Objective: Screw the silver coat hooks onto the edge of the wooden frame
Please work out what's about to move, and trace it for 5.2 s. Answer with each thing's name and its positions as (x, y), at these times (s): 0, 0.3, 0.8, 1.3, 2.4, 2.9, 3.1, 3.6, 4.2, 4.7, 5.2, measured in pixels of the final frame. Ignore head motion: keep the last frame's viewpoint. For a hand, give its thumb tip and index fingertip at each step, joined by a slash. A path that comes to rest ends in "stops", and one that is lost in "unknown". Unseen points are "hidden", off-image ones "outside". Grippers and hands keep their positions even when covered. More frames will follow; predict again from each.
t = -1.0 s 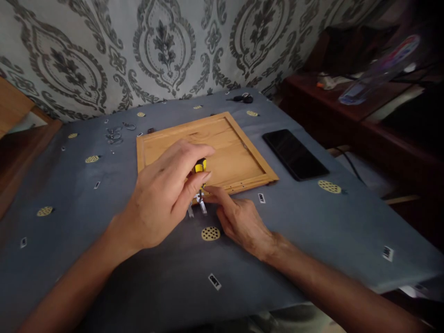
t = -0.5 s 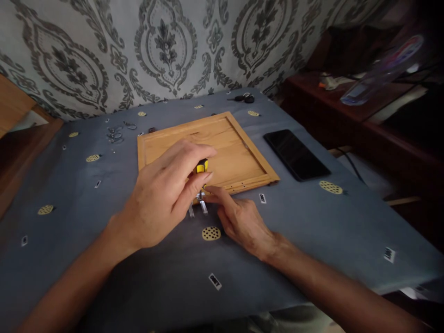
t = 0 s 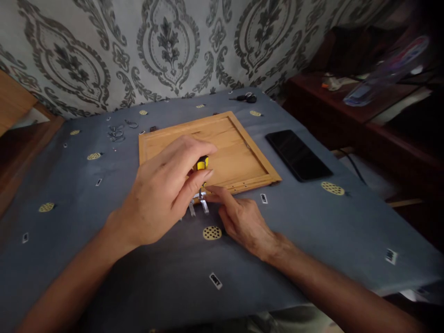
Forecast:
yellow and black screwdriver: (203, 166) (204, 167) (202, 165) (204, 166) (199, 162) (199, 164) (199, 164) (196, 172) (198, 170) (198, 183) (197, 168)
silver coat hook rail: (191, 204) (191, 205) (191, 204) (192, 208) (183, 210) (183, 213) (183, 213) (180, 211) (180, 211) (182, 215) (183, 216)
left hand: (203, 167)/(214, 156) (205, 168)/(216, 158) (203, 167)/(215, 158) (209, 168)/(218, 161) (201, 167)/(211, 155) (199, 167)/(210, 157) (203, 168)/(204, 164) (201, 165)/(205, 154) (199, 169)/(209, 157) (200, 169)/(213, 157) (202, 170)/(210, 162)

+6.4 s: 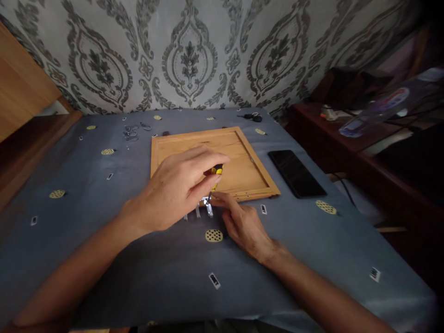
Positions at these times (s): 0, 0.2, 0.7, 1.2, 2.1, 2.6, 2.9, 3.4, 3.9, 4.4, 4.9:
yellow and black screwdriver: (217, 173) (218, 174) (216, 174) (217, 177) (214, 175) (214, 176) (214, 176) (215, 175) (214, 173) (183, 135) (203, 177)
left hand: (217, 174)/(230, 166) (221, 178)/(226, 169) (219, 178)/(227, 164) (217, 181)/(225, 172) (211, 178)/(221, 175) (211, 177)/(221, 174) (212, 178)/(221, 174) (211, 178)/(221, 174) (212, 179)/(223, 170) (184, 141)/(205, 132) (200, 191)/(196, 199)
right hand: (227, 211)/(210, 196) (227, 211)/(210, 196) (226, 209)/(211, 196) (226, 211)/(210, 196) (220, 214)/(209, 197) (212, 214)/(208, 196) stops

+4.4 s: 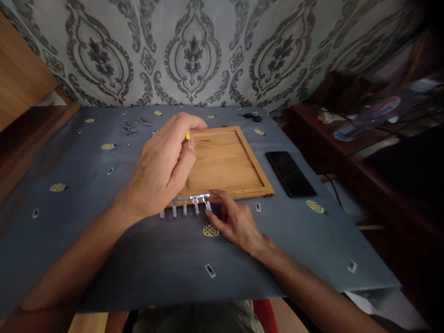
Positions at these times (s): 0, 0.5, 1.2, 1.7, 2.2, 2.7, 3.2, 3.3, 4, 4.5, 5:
yellow and black screwdriver: (187, 137) (203, 175) (204, 183) (203, 185) (203, 186) (203, 185) (202, 185) (203, 185) (202, 185) (201, 184) (166, 136)
silver coat hook rail: (185, 203) (185, 208) (185, 212) (185, 214) (207, 203) (206, 203) (207, 203) (207, 204) (206, 203) (197, 209) (185, 204)
left hand: (188, 143)/(209, 134) (200, 188)/(195, 196) (196, 195)/(195, 204) (205, 208)/(193, 205) (205, 212)/(197, 206) (205, 213)/(197, 205) (205, 212)/(196, 205) (203, 211)/(196, 206) (204, 200)/(193, 206) (197, 196)/(193, 205) (175, 144)/(187, 97)

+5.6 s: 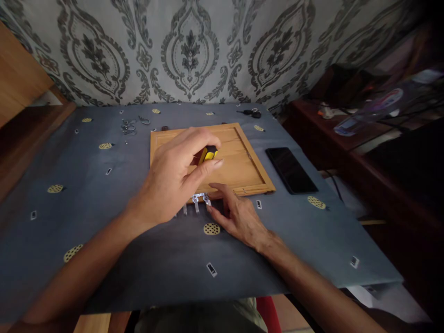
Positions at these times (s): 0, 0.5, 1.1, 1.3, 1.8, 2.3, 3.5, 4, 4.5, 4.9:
yellow and black screwdriver: (209, 155) (210, 162) (212, 165) (212, 164) (210, 163) (209, 162) (214, 165) (216, 166) (219, 168) (216, 168)
silver coat hook rail: (186, 207) (185, 209) (186, 210) (186, 209) (185, 208) (185, 206) (196, 207) (197, 206) (197, 207) (185, 208)
left hand: (216, 159)/(219, 153) (216, 165)/(222, 162) (217, 168)/(225, 165) (216, 167)/(223, 165) (215, 165)/(222, 164) (213, 164)/(220, 162) (220, 168)/(229, 165) (221, 169)/(230, 166) (222, 172)/(235, 169) (222, 168)/(230, 166)

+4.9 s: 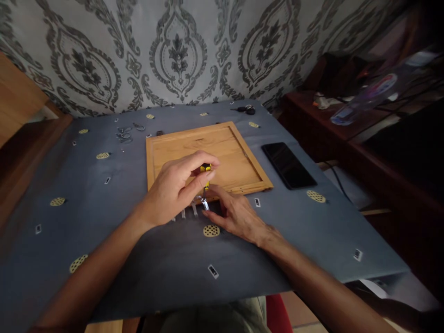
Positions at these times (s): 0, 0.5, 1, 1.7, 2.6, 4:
yellow and black screwdriver: (206, 173) (209, 173) (207, 174) (206, 174) (205, 174) (166, 171)
silver coat hook rail: (184, 212) (194, 210) (195, 210) (195, 209) (186, 211) (183, 207)
left hand: (212, 173)/(220, 170) (210, 176)/(221, 165) (213, 176)/(214, 172) (212, 175)/(213, 171) (206, 173)/(212, 170) (155, 167)/(149, 167)

